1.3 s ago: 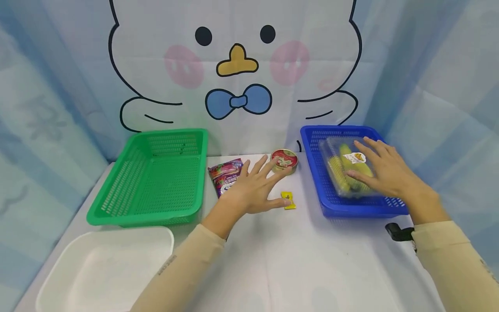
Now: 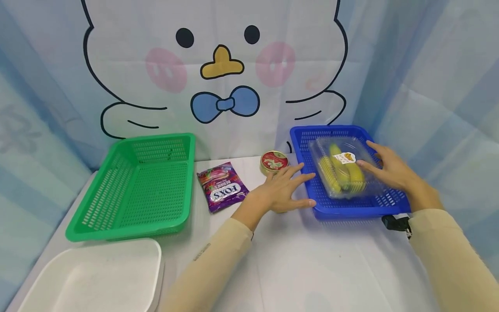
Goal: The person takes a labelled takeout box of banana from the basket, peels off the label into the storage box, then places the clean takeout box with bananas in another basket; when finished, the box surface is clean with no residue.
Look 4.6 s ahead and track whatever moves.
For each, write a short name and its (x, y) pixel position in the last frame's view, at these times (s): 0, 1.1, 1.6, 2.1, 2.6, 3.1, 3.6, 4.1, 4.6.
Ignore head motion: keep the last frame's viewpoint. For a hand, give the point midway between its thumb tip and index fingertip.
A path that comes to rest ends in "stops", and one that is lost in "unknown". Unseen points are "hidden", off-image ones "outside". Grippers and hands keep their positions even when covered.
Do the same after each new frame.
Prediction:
clear plastic takeout box of bananas: (345, 167) (338, 171) (344, 169) (352, 169) (355, 163) (359, 156) (344, 153) (323, 160) (297, 175)
white sticker label with banana picture: (345, 158) (337, 161) (339, 159) (349, 159) (353, 151) (356, 144) (342, 140) (322, 145) (295, 162)
left hand: (316, 187) (314, 191) (314, 193) (314, 192) (314, 192) (308, 192) (289, 182) (257, 175) (236, 171)
right hand: (363, 151) (355, 161) (361, 157) (373, 156) (379, 149) (385, 142) (373, 138) (353, 140) (323, 153)

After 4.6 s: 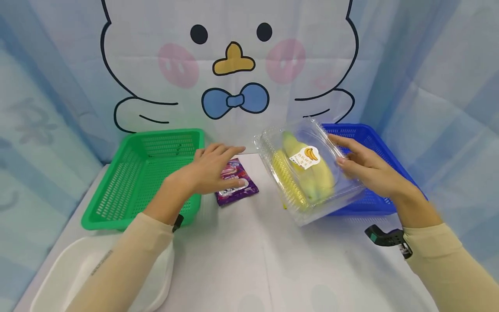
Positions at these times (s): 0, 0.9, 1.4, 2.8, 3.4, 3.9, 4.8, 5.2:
clear plastic takeout box of bananas: (308, 171) (268, 211) (255, 230) (249, 255) (250, 253) stops
white sticker label with banana picture: (306, 158) (266, 200) (254, 220) (250, 247) stops
left hand: (247, 166) (221, 189) (213, 206) (216, 251) (219, 254) stops
right hand: (334, 150) (290, 180) (272, 194) (258, 214) (257, 213) (269, 216) (291, 246) (291, 250)

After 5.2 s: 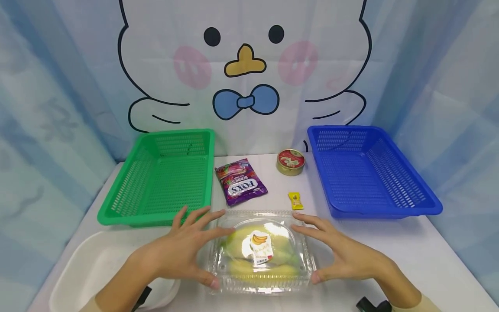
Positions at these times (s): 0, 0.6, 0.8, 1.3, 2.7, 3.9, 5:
white sticker label with banana picture: (261, 247) (261, 247) (261, 247) (261, 247) (260, 241) (259, 236) (256, 214)

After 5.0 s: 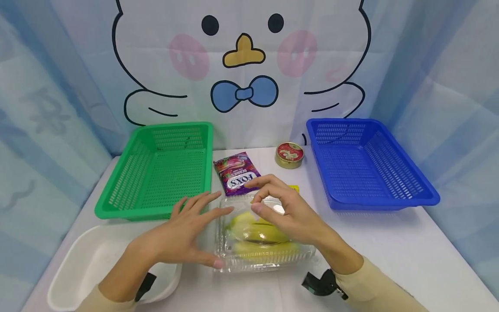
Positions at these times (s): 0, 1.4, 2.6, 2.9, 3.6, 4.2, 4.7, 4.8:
white sticker label with banana picture: (257, 206) (137, 217) hidden hidden hidden (112, 278) stops
left hand: (231, 233) (120, 230) (106, 237) (108, 234) (107, 234) (107, 235) (95, 246) (95, 247)
right hand: (256, 207) (133, 223) (112, 256) (113, 255) (114, 273) (119, 287) stops

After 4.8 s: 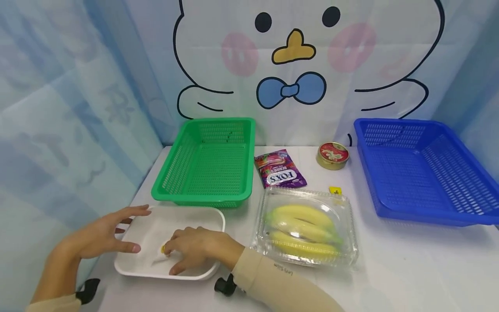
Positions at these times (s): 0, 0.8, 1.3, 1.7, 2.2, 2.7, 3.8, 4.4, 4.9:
left hand: (150, 225) (144, 228) (146, 225) (158, 218) (164, 210) (201, 202) unknown
right hand: (170, 262) (171, 262) (188, 260) (210, 248) (240, 235) (272, 223) (332, 220) (346, 222) (349, 226)

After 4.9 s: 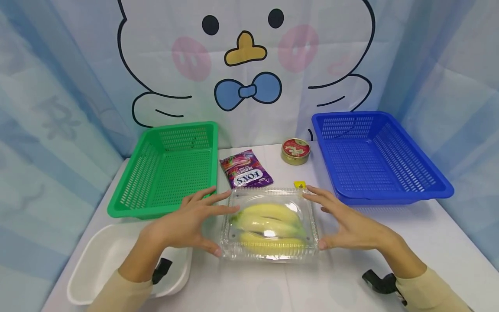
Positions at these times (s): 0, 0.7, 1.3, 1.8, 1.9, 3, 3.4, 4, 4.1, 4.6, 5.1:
clear plastic takeout box of bananas: (271, 224) (271, 224) (270, 225) (270, 222) (271, 223) (274, 218) (269, 201) (240, 176) (233, 172) (200, 158) (174, 155)
left hand: (233, 231) (234, 233) (234, 233) (235, 233) (236, 232) (239, 227) (229, 208) (199, 180) (191, 176) (159, 164) (137, 161)
right hand: (309, 218) (309, 224) (306, 229) (306, 225) (306, 225) (311, 222) (312, 206) (284, 180) (276, 174) (240, 156) (209, 149)

